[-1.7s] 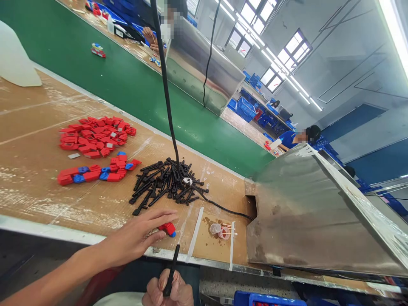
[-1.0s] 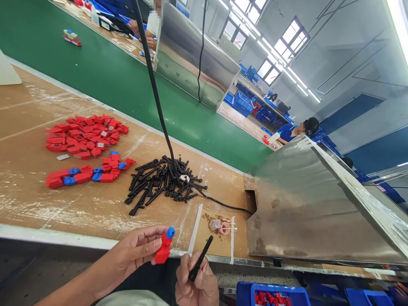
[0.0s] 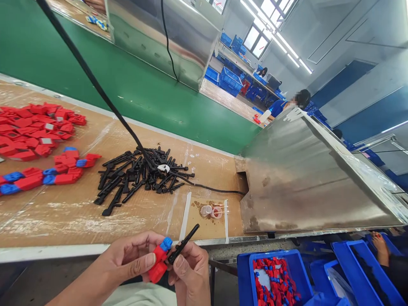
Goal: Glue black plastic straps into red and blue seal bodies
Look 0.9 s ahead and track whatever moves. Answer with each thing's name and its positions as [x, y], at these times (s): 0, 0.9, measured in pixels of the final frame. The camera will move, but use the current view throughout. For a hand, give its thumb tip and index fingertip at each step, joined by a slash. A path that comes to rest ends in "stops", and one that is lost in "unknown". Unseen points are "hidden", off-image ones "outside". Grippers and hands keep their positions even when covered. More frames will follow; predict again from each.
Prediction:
left hand: [160, 252]/[171, 250] [161, 262]/[166, 254]
right hand: [174, 262]/[168, 254] [167, 260]/[161, 271]

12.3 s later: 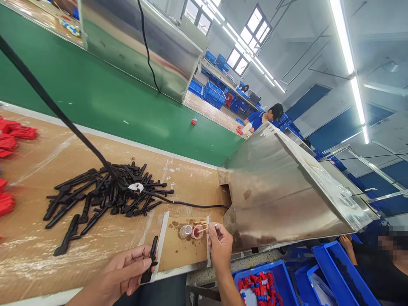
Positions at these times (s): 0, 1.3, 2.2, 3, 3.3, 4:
black plastic strap: [150, 259] [162, 255] [162, 263] [157, 265] stops
cotton swab: [207, 228] [186, 269] [175, 285] [167, 290] [179, 287] [210, 231]
left hand: [155, 254]/[156, 264] [164, 254]/[169, 264] [165, 262]/[166, 278] [159, 263]/[159, 281] [158, 262]/[160, 280] [153, 262]/[158, 270]
right hand: [210, 223]/[204, 232] [192, 269]/[182, 276] [178, 289]/[171, 288] [172, 298]/[166, 298] [185, 292]/[177, 290] [217, 231]/[211, 235]

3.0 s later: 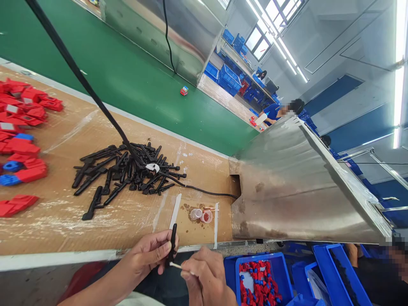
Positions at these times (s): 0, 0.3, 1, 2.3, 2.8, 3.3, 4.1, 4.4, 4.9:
black plastic strap: [172, 244] [171, 245] [169, 242] [173, 233] [182, 230] [184, 232] [181, 232] [182, 235] [179, 235]
cotton swab: [182, 268] [192, 266] [221, 219] [219, 216] [217, 216] [202, 247] [190, 253] [194, 248] [181, 256]
left hand: [176, 243]/[173, 258] [175, 242]/[174, 257] [169, 240]/[171, 247] [176, 230]/[178, 238] [184, 226]/[187, 233] [186, 229]/[186, 238] [187, 230]/[186, 242] [186, 233]/[185, 249] [183, 232]/[183, 248]
right hand: [187, 276]/[180, 274] [197, 272]/[190, 269] [228, 220]/[221, 224] [224, 212]/[220, 222] [227, 211]/[225, 221] [207, 249]/[201, 252] [198, 259]/[189, 258] [201, 250]/[194, 255] [190, 265]/[180, 268]

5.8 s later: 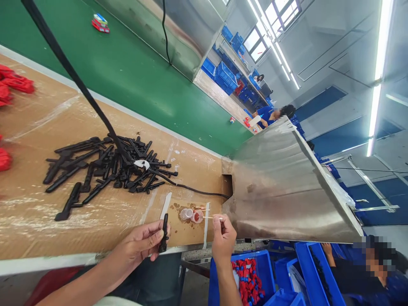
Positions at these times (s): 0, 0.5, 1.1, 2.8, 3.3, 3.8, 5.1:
black plastic strap: [164, 233] [163, 231] [152, 239] hidden [125, 233] stops
red and blue seal body: outside outside outside outside outside hidden [72, 266]
left hand: [169, 230]/[172, 239] [165, 229]/[168, 236] [152, 241]/[166, 231] outside [14, 199]/outside unknown
right hand: [217, 217]/[210, 223] [204, 219]/[206, 211] [169, 254]/[156, 268] unknown

